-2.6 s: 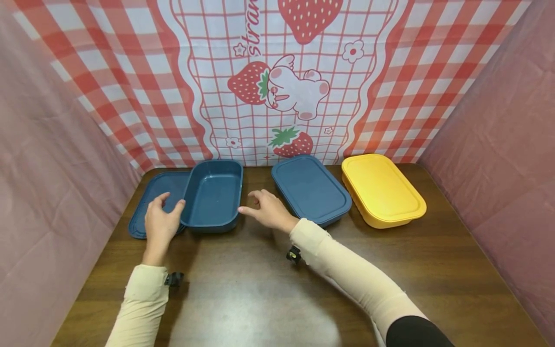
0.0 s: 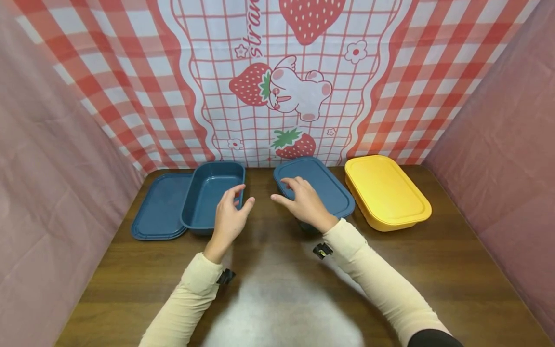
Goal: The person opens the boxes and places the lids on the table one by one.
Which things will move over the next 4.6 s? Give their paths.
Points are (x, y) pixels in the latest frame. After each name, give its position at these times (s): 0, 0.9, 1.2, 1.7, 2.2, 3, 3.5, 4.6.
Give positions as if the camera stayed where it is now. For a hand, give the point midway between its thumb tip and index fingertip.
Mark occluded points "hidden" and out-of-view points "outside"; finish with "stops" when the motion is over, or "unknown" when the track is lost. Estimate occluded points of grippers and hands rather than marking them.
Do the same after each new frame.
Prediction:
left hand: (255, 191) (271, 193) (279, 195) (285, 196) (288, 200) (295, 201) (299, 203) (300, 204)
right hand: (282, 189) (293, 185) (297, 184) (303, 183) (313, 182) (330, 182) (335, 185) (342, 188)

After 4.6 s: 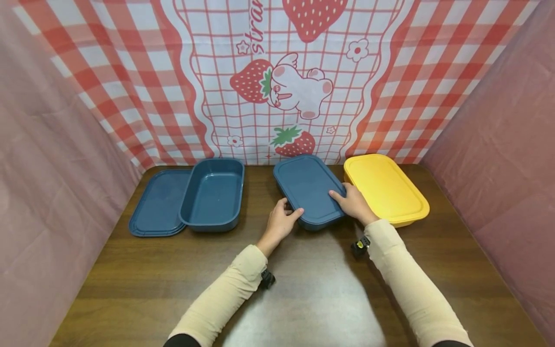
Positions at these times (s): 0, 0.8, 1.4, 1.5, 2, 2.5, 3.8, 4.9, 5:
blue plastic lid: (312, 188) (313, 188) (315, 188) (316, 188) (318, 190) (320, 191) stops
blue plastic box: (313, 197) (314, 197) (316, 197) (316, 196) (318, 198) (320, 198) stops
right hand: (341, 186) (345, 190) (348, 193) (348, 193) (350, 196) (352, 198) (358, 199) stops

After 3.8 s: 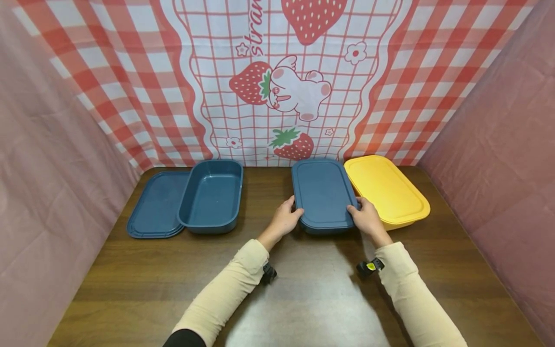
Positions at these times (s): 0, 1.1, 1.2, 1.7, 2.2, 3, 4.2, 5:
left hand: (303, 200) (302, 201) (302, 201) (302, 201) (303, 200) (324, 208) (336, 224) (338, 226)
right hand: (356, 200) (355, 202) (355, 202) (355, 203) (354, 207) (350, 218) stops

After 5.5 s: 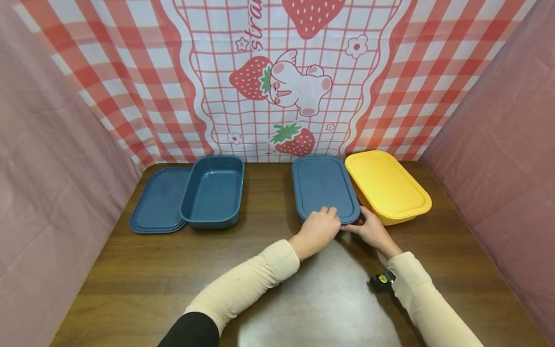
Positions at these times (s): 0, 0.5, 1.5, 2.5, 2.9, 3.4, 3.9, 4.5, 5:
blue plastic lid: (324, 188) (325, 188) (323, 176) (318, 171) (314, 168) (310, 167) (306, 165) (301, 166) (296, 167)
left hand: (340, 222) (336, 226) (329, 209) (326, 203) (321, 201) (319, 199) (314, 199) (308, 201) (304, 200)

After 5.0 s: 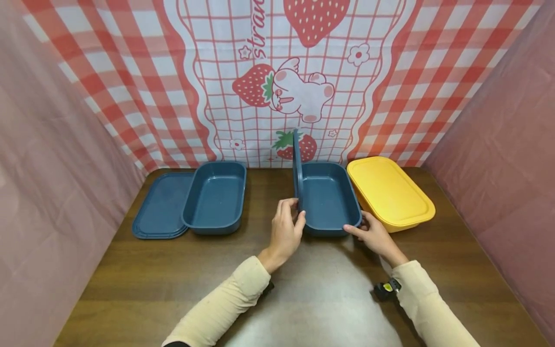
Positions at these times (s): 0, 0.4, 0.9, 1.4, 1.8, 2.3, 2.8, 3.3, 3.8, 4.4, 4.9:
blue plastic lid: (298, 173) (296, 174) (291, 174) (289, 177) (288, 180) (288, 184) (287, 188) (284, 191) (282, 192) (278, 194) (277, 195)
left hand: (306, 206) (304, 206) (301, 207) (299, 209) (299, 209) (297, 211) (297, 215) (292, 217) (290, 219) (287, 222) (285, 224)

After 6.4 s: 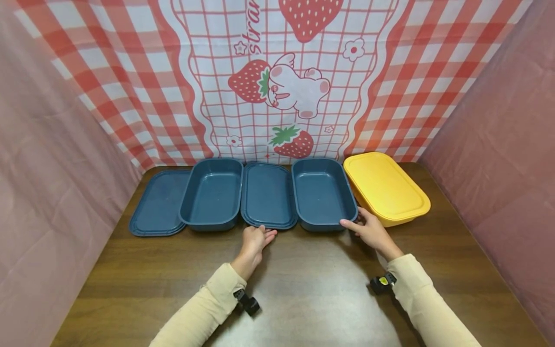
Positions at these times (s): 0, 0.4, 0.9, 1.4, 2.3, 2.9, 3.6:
left hand: (270, 225) (269, 227) (273, 228) (280, 223) (294, 206) (301, 200) (311, 197)

